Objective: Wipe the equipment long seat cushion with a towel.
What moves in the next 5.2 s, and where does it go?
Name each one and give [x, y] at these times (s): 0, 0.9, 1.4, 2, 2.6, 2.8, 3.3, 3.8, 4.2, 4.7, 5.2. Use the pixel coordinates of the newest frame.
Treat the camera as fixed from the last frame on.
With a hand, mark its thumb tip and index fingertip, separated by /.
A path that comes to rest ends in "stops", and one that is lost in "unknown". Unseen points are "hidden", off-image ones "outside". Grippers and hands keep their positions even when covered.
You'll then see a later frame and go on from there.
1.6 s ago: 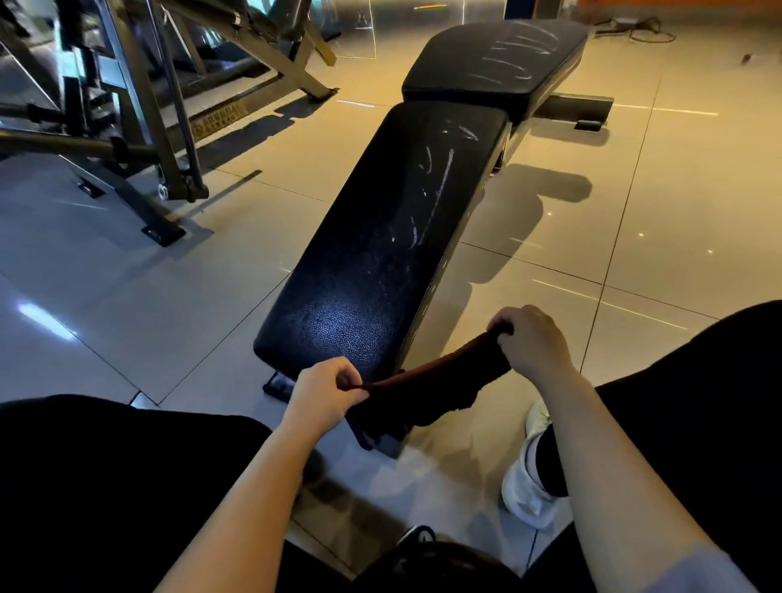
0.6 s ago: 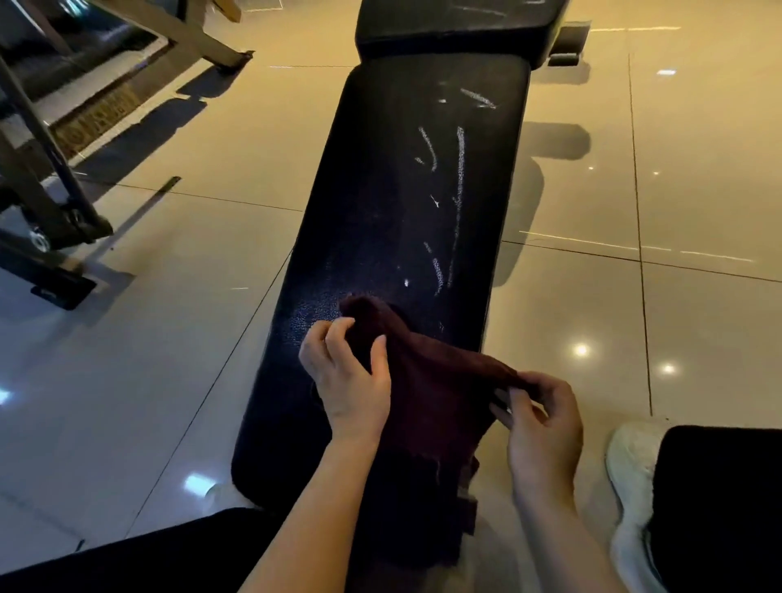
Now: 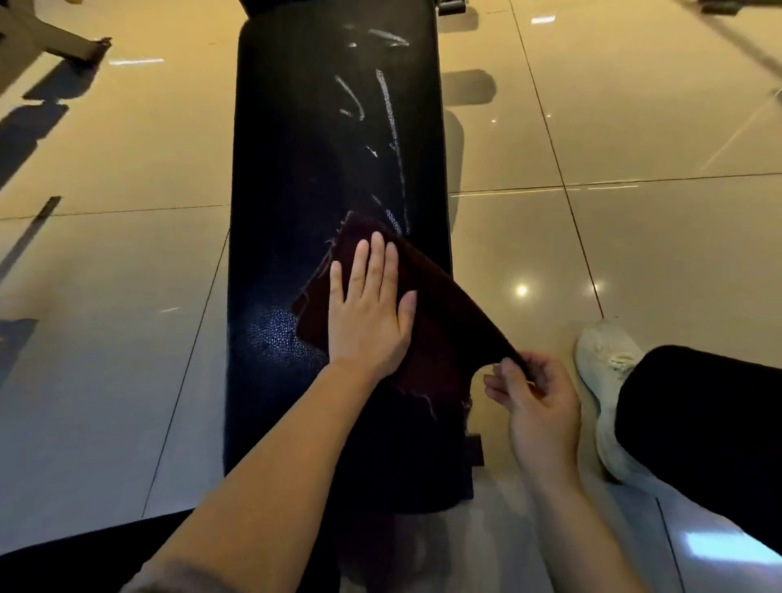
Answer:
dark maroon towel: [409, 312] [378, 487] [426, 375] [450, 454] [384, 460] [402, 458] [464, 446] [463, 455] [444, 412] [458, 405] [444, 506]
left hand: [407, 290]/[384, 244] [361, 457]/[330, 422] [418, 320]/[402, 270] [440, 433]/[395, 381] [316, 431]/[274, 395] [362, 452]/[315, 413] [441, 444]/[420, 391] [438, 454]/[410, 403] [424, 359]/[403, 307] [434, 361]/[420, 312] [409, 498]/[390, 438]
right hand: [506, 362]/[508, 358] [477, 502]/[474, 501] [531, 403]/[538, 402] [559, 430]/[571, 430] [443, 401]/[451, 402] [488, 413]/[495, 414] [572, 402]/[579, 397] [551, 407]/[556, 401] [536, 424]/[537, 428] [544, 430]/[551, 433] [548, 499]/[553, 494]

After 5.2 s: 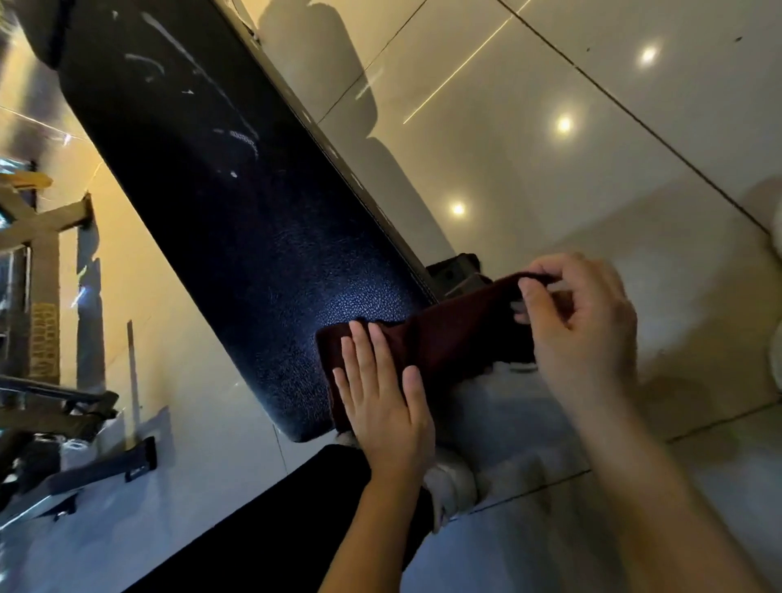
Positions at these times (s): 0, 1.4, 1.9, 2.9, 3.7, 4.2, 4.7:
dark maroon towel: [428, 348] [377, 279] [377, 274] [350, 231] [331, 202] [330, 196] [318, 188]
left hand: [401, 361]/[364, 323] [352, 268]/[344, 265] [371, 282]/[337, 240] [328, 234]/[303, 208] [328, 209]/[295, 167] [323, 197]/[290, 151] [318, 190]/[275, 147]
right hand: [524, 278]/[521, 269] [392, 277]/[392, 220] [386, 266]/[398, 226] [337, 230]/[366, 175] [314, 219]/[350, 150] [342, 192]/[359, 168] [326, 163]/[333, 134]

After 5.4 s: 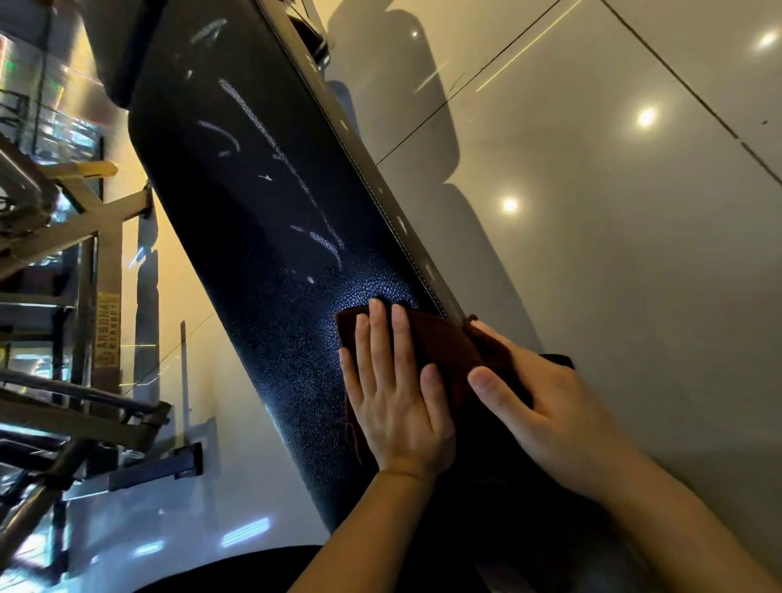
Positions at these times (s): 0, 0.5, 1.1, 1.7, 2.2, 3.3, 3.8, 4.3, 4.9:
dark maroon towel: [440, 373] [436, 380] [446, 373] [448, 373] [443, 371] [452, 373] [434, 356] [417, 343] [417, 335]
left hand: [422, 354]/[389, 302] [426, 355]/[390, 302] [423, 351]/[390, 302] [423, 351]/[389, 301] [422, 350]/[388, 303] [422, 348]/[387, 297] [382, 346]/[332, 317] [361, 318]/[317, 302] [363, 318]/[311, 302]
right hand: [478, 373]/[461, 311] [422, 339]/[440, 268] [452, 426]/[458, 310] [453, 455]/[472, 319] [440, 404]/[449, 291] [414, 332]/[420, 246] [383, 295]/[405, 214] [392, 293]/[403, 211] [401, 277]/[412, 203]

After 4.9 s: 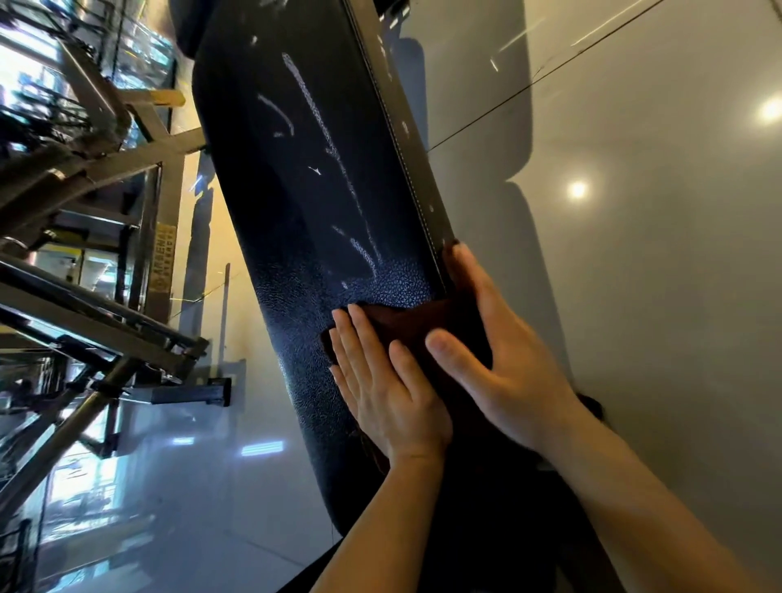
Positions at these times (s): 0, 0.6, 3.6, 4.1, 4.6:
dark maroon towel: [440, 379] [433, 371] [431, 336] [430, 334] [444, 378]
left hand: [388, 344]/[341, 311] [388, 342]/[343, 306] [371, 292]/[318, 261] [371, 293]/[324, 261] [400, 336]/[343, 302]
right hand: [433, 333]/[462, 238] [431, 386]/[461, 273] [435, 378]/[474, 264] [426, 342]/[461, 249] [472, 383]/[469, 327]

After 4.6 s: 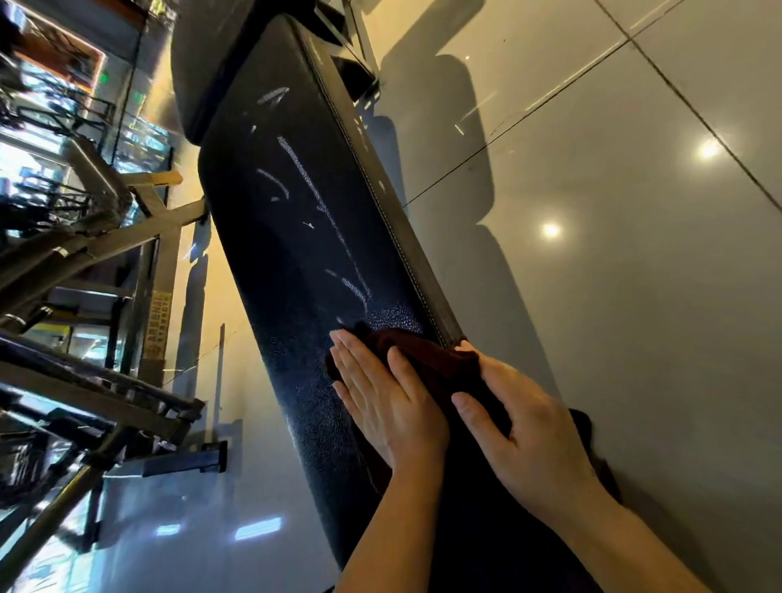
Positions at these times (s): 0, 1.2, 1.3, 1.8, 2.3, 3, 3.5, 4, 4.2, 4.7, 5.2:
dark maroon towel: [434, 391] [519, 568] [515, 561] [491, 544] [489, 542] [487, 550] [481, 554] outside outside outside [491, 541]
left hand: [391, 357]/[338, 332] [483, 553]/[454, 489] [467, 553]/[446, 501] [410, 519]/[405, 472] [408, 510]/[395, 463] [425, 482]/[426, 484] [419, 489]/[416, 492] outside outside outside [406, 445]/[385, 388]
right hand: [458, 390]/[451, 344] [597, 556]/[593, 548] [603, 549]/[622, 520] [477, 581]/[505, 511] [477, 486]/[501, 410] [489, 587]/[497, 574] outside [560, 562]/[511, 559] outside outside [435, 524]/[445, 450]

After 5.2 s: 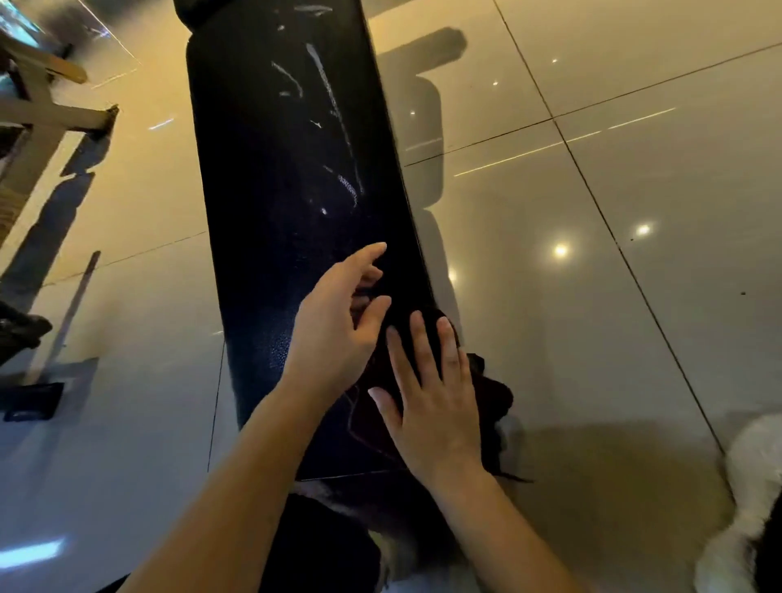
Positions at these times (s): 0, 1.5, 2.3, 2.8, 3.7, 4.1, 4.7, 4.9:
dark maroon towel: [422, 397] [393, 244] [437, 397] [427, 316] [432, 340] [445, 410] [435, 420] [427, 396]
left hand: [382, 297]/[382, 242] [339, 288]/[333, 249] [334, 296]/[321, 258] stops
right hand: [377, 384]/[397, 329] [376, 212]/[416, 193] [430, 368]/[455, 361] [400, 237]/[423, 237] [412, 328]/[438, 308] [426, 412]/[458, 391] [443, 416]/[469, 380] [437, 369]/[454, 344]

